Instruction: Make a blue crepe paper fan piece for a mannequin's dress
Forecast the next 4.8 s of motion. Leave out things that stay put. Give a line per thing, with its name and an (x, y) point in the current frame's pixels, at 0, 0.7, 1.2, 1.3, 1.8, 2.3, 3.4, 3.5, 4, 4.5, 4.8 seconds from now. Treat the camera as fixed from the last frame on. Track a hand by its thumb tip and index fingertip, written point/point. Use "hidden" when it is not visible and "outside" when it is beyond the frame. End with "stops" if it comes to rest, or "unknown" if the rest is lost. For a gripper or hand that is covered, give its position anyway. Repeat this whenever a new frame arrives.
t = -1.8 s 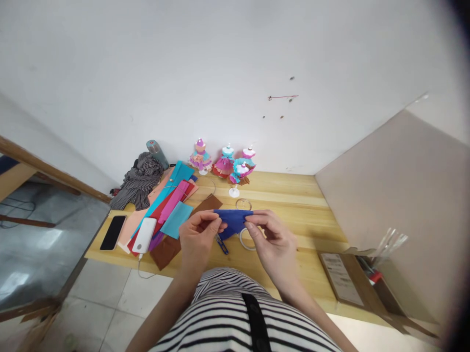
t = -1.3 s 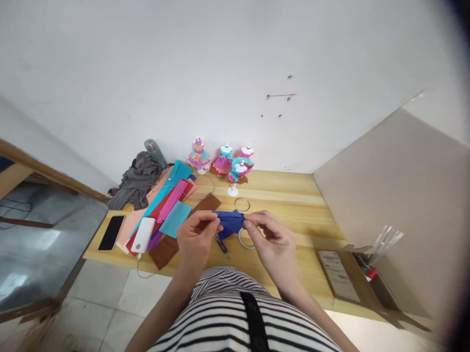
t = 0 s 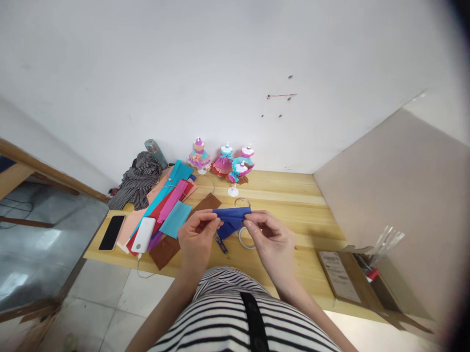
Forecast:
left hand: (219, 218)/(217, 217) (218, 218)/(218, 212) (216, 217)/(218, 217) (216, 217)/(218, 218) (233, 230)/(222, 206) (228, 221)/(228, 222) (218, 224)/(215, 219) stops

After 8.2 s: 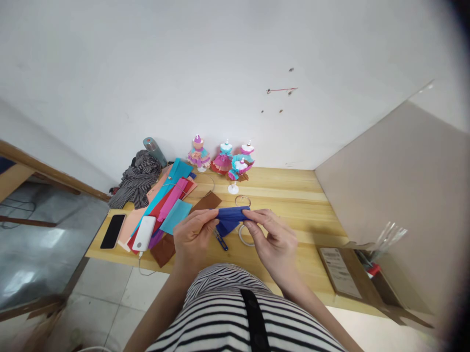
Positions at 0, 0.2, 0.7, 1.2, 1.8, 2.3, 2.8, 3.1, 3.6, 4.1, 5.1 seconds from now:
left hand: (217, 219)/(219, 213) (215, 218)/(220, 213) (215, 218)/(214, 216) (216, 219)/(212, 217) (216, 221)/(213, 220) (216, 219)/(218, 212) (215, 218)/(218, 216) (217, 218)/(216, 217) (221, 219)/(217, 219) (218, 225)/(217, 224) (217, 226)/(217, 224)
right hand: (248, 221)/(241, 215) (249, 219)/(242, 218) (247, 218)/(245, 220) (246, 221)/(245, 224) (246, 224)/(246, 228) (249, 222)/(244, 221) (249, 220)/(242, 218) (250, 219)/(243, 222) (245, 217)/(249, 221) (252, 226)/(253, 229) (254, 227)/(250, 224)

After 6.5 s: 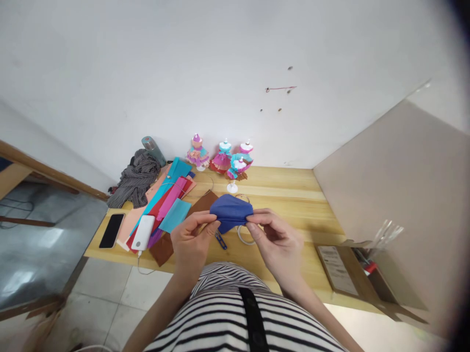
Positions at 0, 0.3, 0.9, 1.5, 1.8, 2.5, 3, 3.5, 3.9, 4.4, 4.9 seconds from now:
right hand: (249, 223)/(246, 224) (250, 223)/(247, 223) (250, 221)/(243, 215) (248, 220)/(245, 220) (248, 220)/(246, 222) (249, 222)/(249, 226) (251, 223)/(245, 221) (252, 219)/(244, 220) (251, 219)/(245, 220) (250, 221)/(245, 221) (251, 224)/(248, 225)

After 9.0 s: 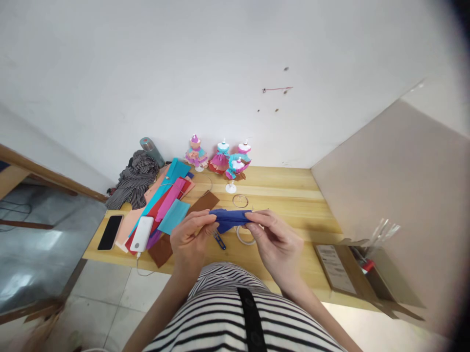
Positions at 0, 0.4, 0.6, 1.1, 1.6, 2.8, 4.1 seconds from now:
left hand: (215, 222)/(215, 217) (215, 220)/(217, 214) (215, 219)/(217, 215) (215, 219)/(215, 217) (216, 222)/(218, 219) (216, 218)/(216, 219) (219, 214)/(212, 216)

